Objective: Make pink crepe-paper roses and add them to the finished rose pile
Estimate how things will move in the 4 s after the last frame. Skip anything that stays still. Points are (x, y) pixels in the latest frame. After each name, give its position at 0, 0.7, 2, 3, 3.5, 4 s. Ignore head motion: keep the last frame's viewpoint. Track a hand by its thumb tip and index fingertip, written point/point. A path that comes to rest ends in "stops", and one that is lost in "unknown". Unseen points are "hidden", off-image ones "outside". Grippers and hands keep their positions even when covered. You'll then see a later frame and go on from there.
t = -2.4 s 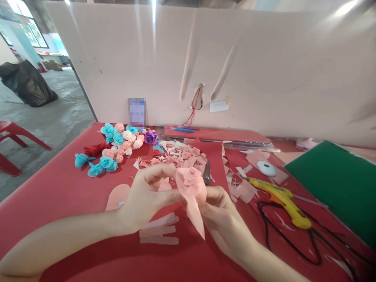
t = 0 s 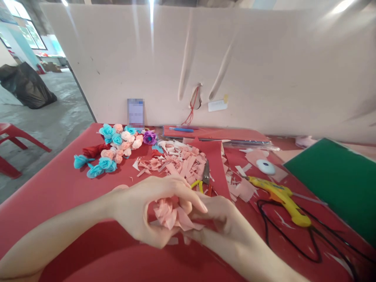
pink crepe-paper rose: (170, 213) (168, 204) (178, 186) (189, 191) (195, 178) (199, 187)
left hand: (167, 226)/(202, 212) (175, 213)/(201, 188) (172, 173)/(187, 170) (183, 193)/(177, 201) (180, 178)/(181, 186) (183, 185)/(177, 194)
right hand: (183, 225)/(182, 244) (192, 215)/(186, 232) (202, 191)/(185, 194) (190, 193)/(183, 209) (185, 192)/(191, 217) (186, 191)/(186, 212)

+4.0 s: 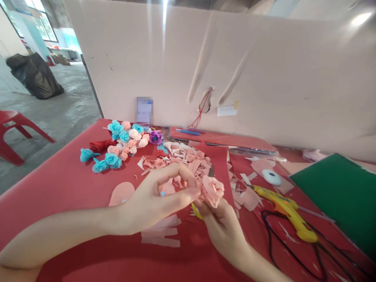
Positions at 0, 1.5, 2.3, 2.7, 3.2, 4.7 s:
pink crepe-paper rose: (211, 191) (217, 233) (205, 250) (197, 249) (197, 248) (196, 234)
left hand: (196, 189)/(190, 197) (200, 216)/(190, 226) (196, 226)/(205, 240) (188, 223)/(195, 245) (180, 222)/(194, 242) (187, 214)/(197, 230)
right hand: (195, 194)/(194, 216) (189, 205)/(191, 227) (204, 207)/(192, 208) (210, 209)/(192, 207) (213, 205)/(193, 204) (199, 205)/(192, 212)

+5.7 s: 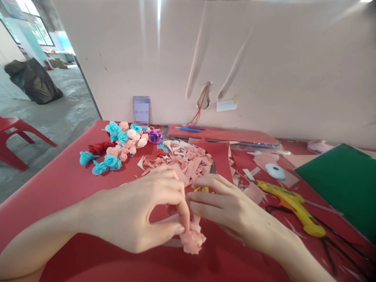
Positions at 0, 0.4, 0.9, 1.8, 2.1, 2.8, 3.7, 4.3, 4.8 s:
pink crepe-paper rose: (193, 238) (188, 237) (212, 189) (202, 189) (211, 186) (201, 187) (189, 204) (179, 209) (178, 209)
left hand: (179, 221)/(180, 236) (187, 216)/(189, 228) (187, 184)/(197, 189) (192, 193)/(187, 205) (197, 193)/(187, 193) (201, 197)/(208, 201) (174, 189)/(185, 198) (177, 198)/(182, 212) (171, 198)/(178, 211)
right hand: (199, 209)/(188, 213) (200, 210)/(192, 218) (203, 189)/(195, 212) (196, 192)/(188, 210) (208, 191)/(195, 203) (205, 192)/(197, 186) (216, 189)/(199, 186) (212, 192)/(193, 192) (207, 192)/(192, 193)

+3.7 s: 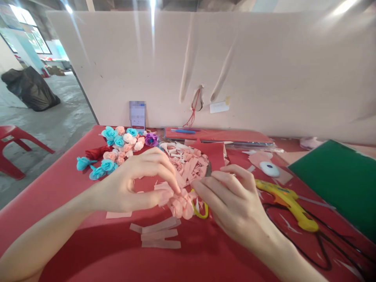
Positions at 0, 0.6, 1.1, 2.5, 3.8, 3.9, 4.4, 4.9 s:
pink crepe-paper rose: (181, 204) (173, 210) (172, 209) (172, 201) (176, 218) (177, 218) (177, 223) (181, 221)
left hand: (166, 190)/(176, 198) (170, 199)/(174, 212) (165, 199)/(171, 212) (167, 199)/(169, 212) (173, 229)/(183, 210) (175, 231)/(183, 212) (173, 242)/(180, 218) (179, 236)/(185, 215)
right hand: (207, 188)/(192, 187) (203, 191)/(187, 193) (199, 192)/(187, 194) (202, 192)/(190, 197) (204, 198)/(186, 196) (204, 198)/(188, 198) (200, 202)/(188, 206) (212, 203)/(196, 200)

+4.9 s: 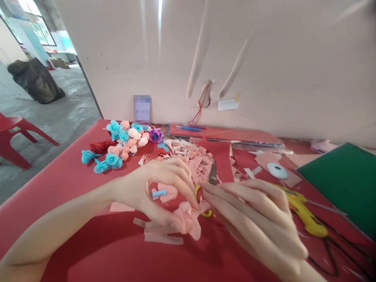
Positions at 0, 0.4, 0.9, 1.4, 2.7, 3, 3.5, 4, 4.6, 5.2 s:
pink crepe-paper rose: (189, 219) (204, 210) (205, 192) (205, 174) (279, 142) (228, 158) (194, 182) (195, 177) (194, 189) (199, 180)
left hand: (186, 234)/(194, 214) (204, 211)/(211, 201) (203, 189)/(200, 184) (191, 192)/(199, 177) unknown
right hand: (222, 203)/(204, 198) (228, 199)/(209, 190) (219, 182)/(202, 178) (207, 179)/(201, 194) (242, 156)/(238, 157) (216, 178)/(209, 186) (192, 203)/(191, 230) (195, 194)/(188, 211) (201, 210)/(210, 246) (196, 192)/(188, 205)

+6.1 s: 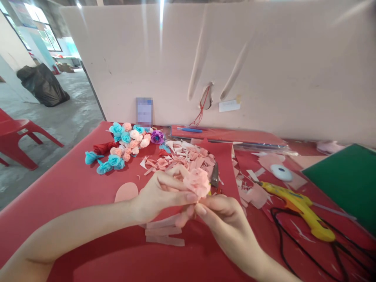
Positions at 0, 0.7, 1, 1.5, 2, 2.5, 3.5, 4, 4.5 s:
pink crepe-paper rose: (197, 184) (198, 181) (201, 188) (204, 181) (210, 167) (209, 166) (199, 171) (188, 180) (192, 180)
narrow pink paper strip: (163, 222) (163, 222) (163, 222) (163, 222) (163, 222) (163, 222) (161, 219) (180, 174) (205, 186)
left hand: (199, 198)/(198, 212) (201, 195)/(204, 210) (202, 203)/(208, 206) (197, 198)/(214, 201) (182, 174)/(198, 174) (165, 179)/(174, 181) (154, 221)/(152, 228) (168, 184)/(171, 186) (178, 191)/(187, 206)
right hand: (191, 206)/(181, 225) (193, 202)/(181, 207) (193, 204)/(188, 221) (203, 200)/(196, 200) (208, 182)/(206, 183) (206, 182)/(206, 184) (199, 184)/(197, 188) (187, 197)/(178, 206) (192, 197)/(187, 212)

